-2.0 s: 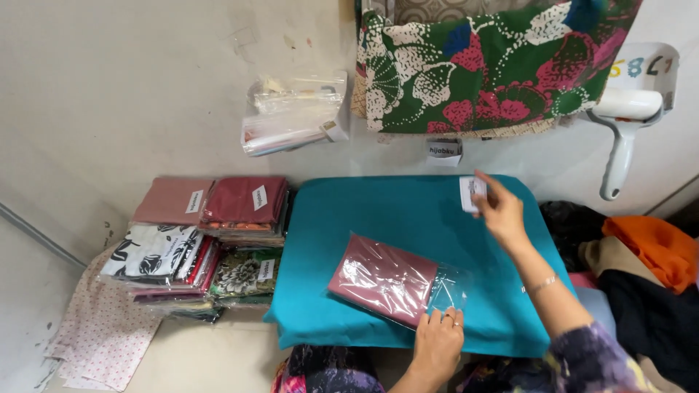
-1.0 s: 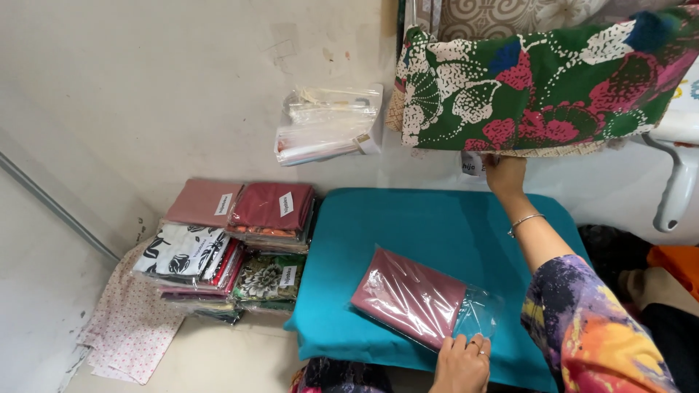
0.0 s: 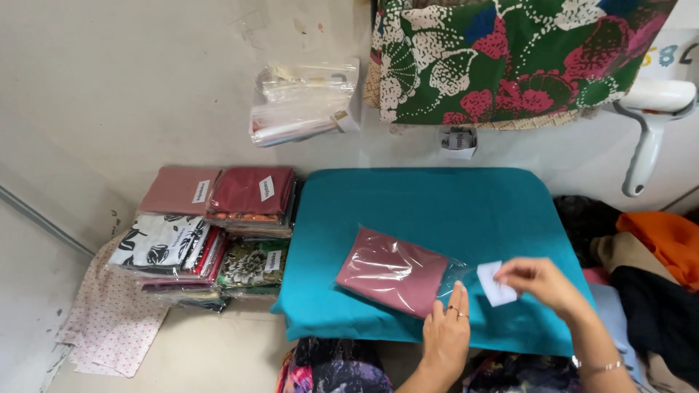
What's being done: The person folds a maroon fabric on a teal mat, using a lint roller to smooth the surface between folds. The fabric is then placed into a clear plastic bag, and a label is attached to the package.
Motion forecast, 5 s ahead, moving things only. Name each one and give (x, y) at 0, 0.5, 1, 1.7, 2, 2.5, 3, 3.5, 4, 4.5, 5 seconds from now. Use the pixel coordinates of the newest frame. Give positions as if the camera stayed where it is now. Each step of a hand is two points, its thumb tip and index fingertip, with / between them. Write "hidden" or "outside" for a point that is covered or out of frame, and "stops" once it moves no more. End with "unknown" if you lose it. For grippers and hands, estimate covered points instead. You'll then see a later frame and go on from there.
maroon fabric in clear plastic bag: (398, 273) (397, 276) (402, 287) (408, 288) (406, 290) (433, 277) (452, 254) (442, 267) (442, 265) stops
white hijabku label: (496, 283) (439, 285) (376, 261) (371, 263) (368, 265) (384, 260) (431, 293) hidden hidden hidden hidden
left hand: (459, 320)/(463, 289) (466, 328)/(476, 297) (480, 337)/(494, 308) (400, 294)/(379, 267) (413, 295)/(399, 267) (456, 272)/(453, 256) (439, 215)/(436, 213) (420, 312)/(424, 298) (406, 305)/(409, 304) (418, 305)/(408, 295) (413, 285)/(407, 295)
right hand: (501, 279)/(496, 276) (453, 288)/(445, 278) (398, 275)/(384, 261) (403, 280)/(391, 262) (482, 292)/(470, 283) (505, 325)/(502, 276) (514, 219)/(501, 217) (492, 321)/(482, 304) (491, 319)/(481, 315) (485, 296)/(477, 301) (440, 281)/(440, 258)

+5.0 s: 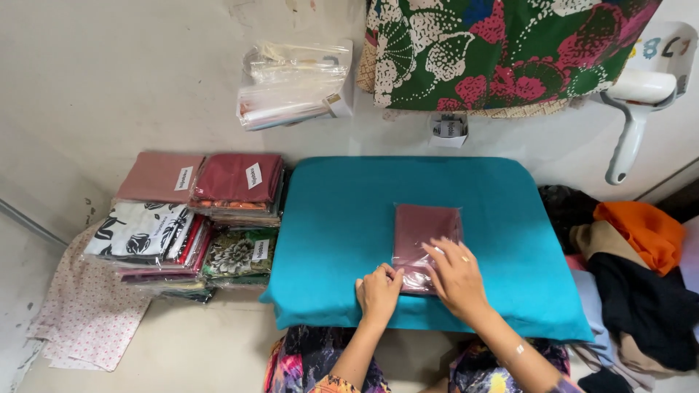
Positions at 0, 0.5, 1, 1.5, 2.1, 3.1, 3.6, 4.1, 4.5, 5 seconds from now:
left hand: (401, 271)/(395, 281) (401, 267)/(389, 270) (402, 264)/(390, 269) (401, 264)/(390, 268) (426, 255)/(419, 231) (436, 260)/(420, 234) (438, 252)/(426, 224) (433, 251)/(424, 226) (432, 258)/(421, 232) (411, 307)/(411, 267)
right hand: (429, 266)/(429, 243) (403, 243)/(410, 217) (404, 240)/(411, 215) (404, 239)/(410, 215) (408, 245)/(409, 214) (404, 244)/(408, 215) (421, 235)/(419, 214) (430, 238)/(428, 214) (439, 280)/(438, 243) (467, 290)/(456, 275)

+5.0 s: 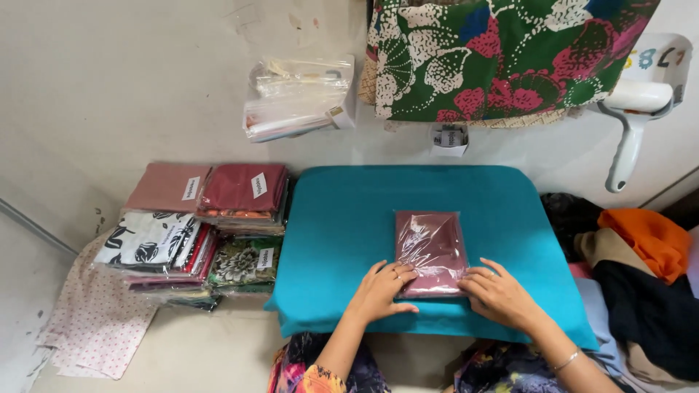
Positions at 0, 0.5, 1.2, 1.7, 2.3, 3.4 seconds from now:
maroon fabric in clear plastic bag: (429, 254) (432, 271) (413, 274) (415, 272) (412, 276) (245, 255)
white hijabku label: hidden (432, 317) (416, 307) (419, 303) (420, 307) (274, 261)
left hand: (417, 312)/(416, 272) (395, 230)/(396, 229) (378, 247)/(370, 248) (376, 241)/(374, 247) (379, 246)/(373, 251) (221, 265)/(223, 271)
right hand: (472, 295)/(461, 280) (462, 225)/(474, 192) (386, 277)/(386, 248) (381, 263)/(378, 240) (394, 268)/(399, 243) (463, 297)/(466, 278)

